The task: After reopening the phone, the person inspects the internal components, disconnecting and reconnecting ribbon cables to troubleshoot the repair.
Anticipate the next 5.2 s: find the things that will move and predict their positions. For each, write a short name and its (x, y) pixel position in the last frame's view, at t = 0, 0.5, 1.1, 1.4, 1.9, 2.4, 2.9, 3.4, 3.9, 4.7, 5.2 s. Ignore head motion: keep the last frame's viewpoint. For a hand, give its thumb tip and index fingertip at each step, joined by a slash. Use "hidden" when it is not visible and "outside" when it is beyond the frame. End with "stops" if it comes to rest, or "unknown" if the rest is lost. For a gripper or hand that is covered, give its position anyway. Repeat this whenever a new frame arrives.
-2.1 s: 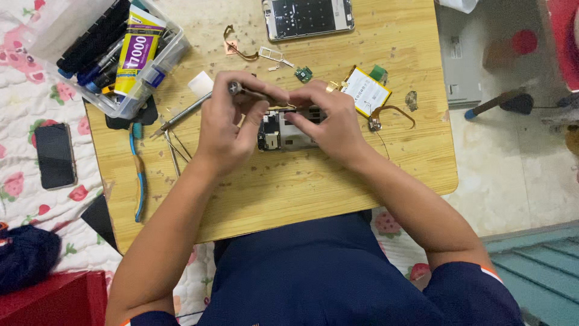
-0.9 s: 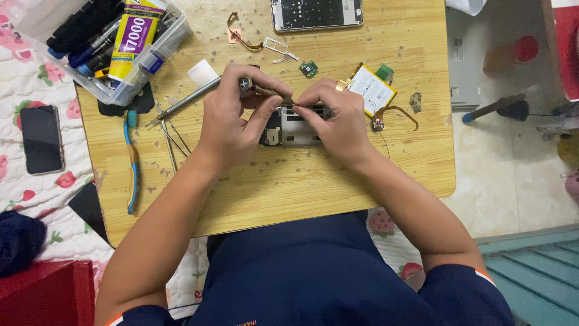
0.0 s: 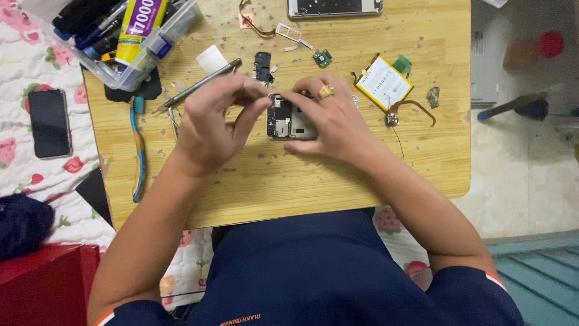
left hand: (267, 99)/(266, 95) (269, 113)/(260, 99) (271, 114)/(277, 99) (266, 110)/(273, 96) (267, 109)/(283, 98) (267, 109)/(282, 95) (271, 111)/(284, 98) (278, 112)/(289, 101) (284, 120)/(289, 102) outside unknown
right hand: (286, 148)/(283, 94) (287, 138)/(284, 95) (288, 136)/(282, 96) (287, 136)/(280, 94) (288, 132)/(283, 100) (287, 136)/(282, 96) stops

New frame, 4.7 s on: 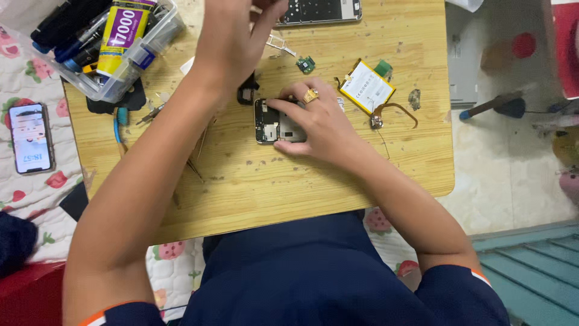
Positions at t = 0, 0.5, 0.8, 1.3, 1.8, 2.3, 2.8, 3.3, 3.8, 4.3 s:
brown precision screwdriver: hidden hidden hidden (253, 64) (255, 69) (257, 72) (258, 76) (257, 77) (240, 85) hidden
right hand: (273, 142)/(269, 101) (273, 144)/(269, 100) (273, 145)/(271, 99) (283, 106)/(289, 85) (291, 98)/(295, 100) (290, 100)/(296, 101) (290, 98)/(298, 101) (289, 99)/(299, 102) (275, 153)/(267, 96) (273, 139)/(271, 94)

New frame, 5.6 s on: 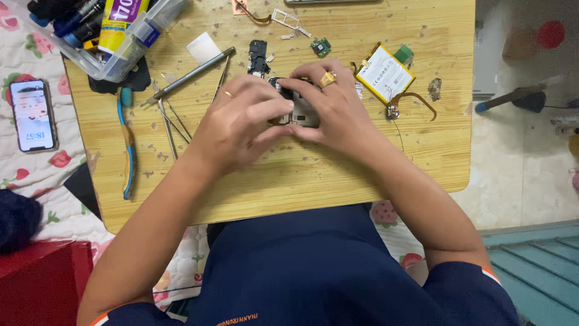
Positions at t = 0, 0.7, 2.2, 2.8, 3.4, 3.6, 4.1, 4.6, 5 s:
left hand: (285, 120)/(288, 106) (284, 114)/(289, 108) (283, 115)/(291, 100) (267, 102)/(235, 69) (264, 100)/(233, 73) (265, 102)/(237, 76) (273, 108)/(255, 92) (275, 109)/(273, 101) (274, 108)/(274, 102)
right hand: (284, 124)/(283, 82) (284, 123)/(284, 80) (284, 124)/(281, 83) (281, 121)/(284, 113) (285, 112)/(292, 114) (284, 112)/(292, 114) (283, 129)/(278, 84) (287, 119)/(279, 83) (287, 120)/(280, 83)

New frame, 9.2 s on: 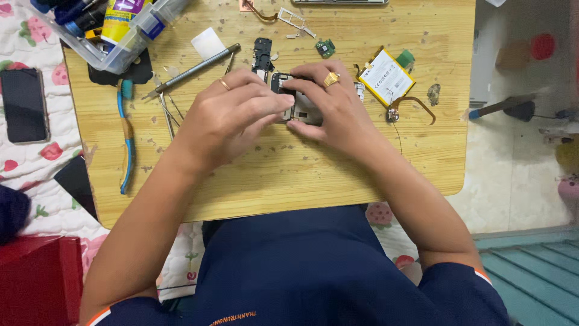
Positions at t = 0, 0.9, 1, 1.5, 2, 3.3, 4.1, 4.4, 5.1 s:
brown precision screwdriver: hidden (265, 111) (270, 108) (202, 48) hidden hidden hidden hidden (204, 86)
small green circuit board: (325, 48) (325, 48) (325, 48) (325, 48) (325, 48) (325, 48) (332, 45) (325, 79) (285, 99)
left hand: (283, 108)/(288, 100) (281, 118)/(270, 83) (281, 113)/(262, 73) (206, 57)/(196, 27) (214, 80)/(213, 62) (235, 81)/(218, 64) (232, 74)/(221, 68) (239, 78)/(236, 76) (282, 106)/(278, 92)
right hand: (286, 119)/(285, 85) (296, 128)/(305, 123) (294, 127)/(305, 123) (313, 92)/(313, 94) (369, 54)/(368, 70) (311, 129)/(322, 69) (338, 39)/(341, 47) (330, 70)/(324, 73) (295, 105)/(299, 101)

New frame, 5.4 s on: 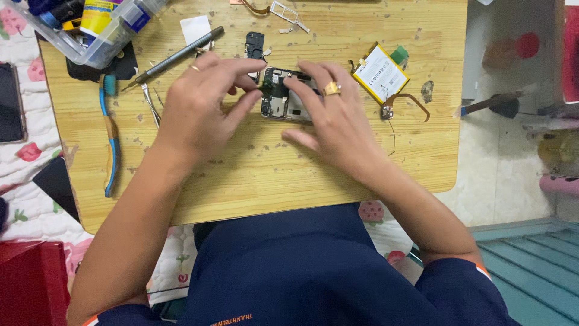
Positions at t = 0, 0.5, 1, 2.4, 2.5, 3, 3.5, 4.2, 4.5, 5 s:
opened phone chassis: (307, 97) (306, 111) (310, 110) (307, 122) (307, 122) (305, 121) (305, 138) (301, 129) stops
small green circuit board: (267, 88) (273, 78) (307, 64) stops
thin antenna cable: (394, 136) (394, 136) (394, 136) (376, 23) (374, 25) (395, 28) (395, 28) (326, 111) (287, 159) (273, 139)
left hand: (258, 91)/(263, 67) (258, 70)/(260, 73) (290, 55)/(298, 50) (272, 145)/(288, 87) (272, 146)/(287, 87) (269, 138)/(285, 82) (260, 137)/(298, 94) (252, 77)/(271, 79) (291, 108)/(299, 99) (283, 98)/(277, 108)
right hand: (282, 130)/(289, 82) (312, 130)/(311, 106) (394, 118)/(411, 110) (387, 29)/(387, 27) (383, 31)/(383, 32) (413, 55)/(415, 39) (420, 71)/(422, 50) (370, 31)/(374, 28) (308, 131)/(303, 135) (289, 136)/(295, 121)

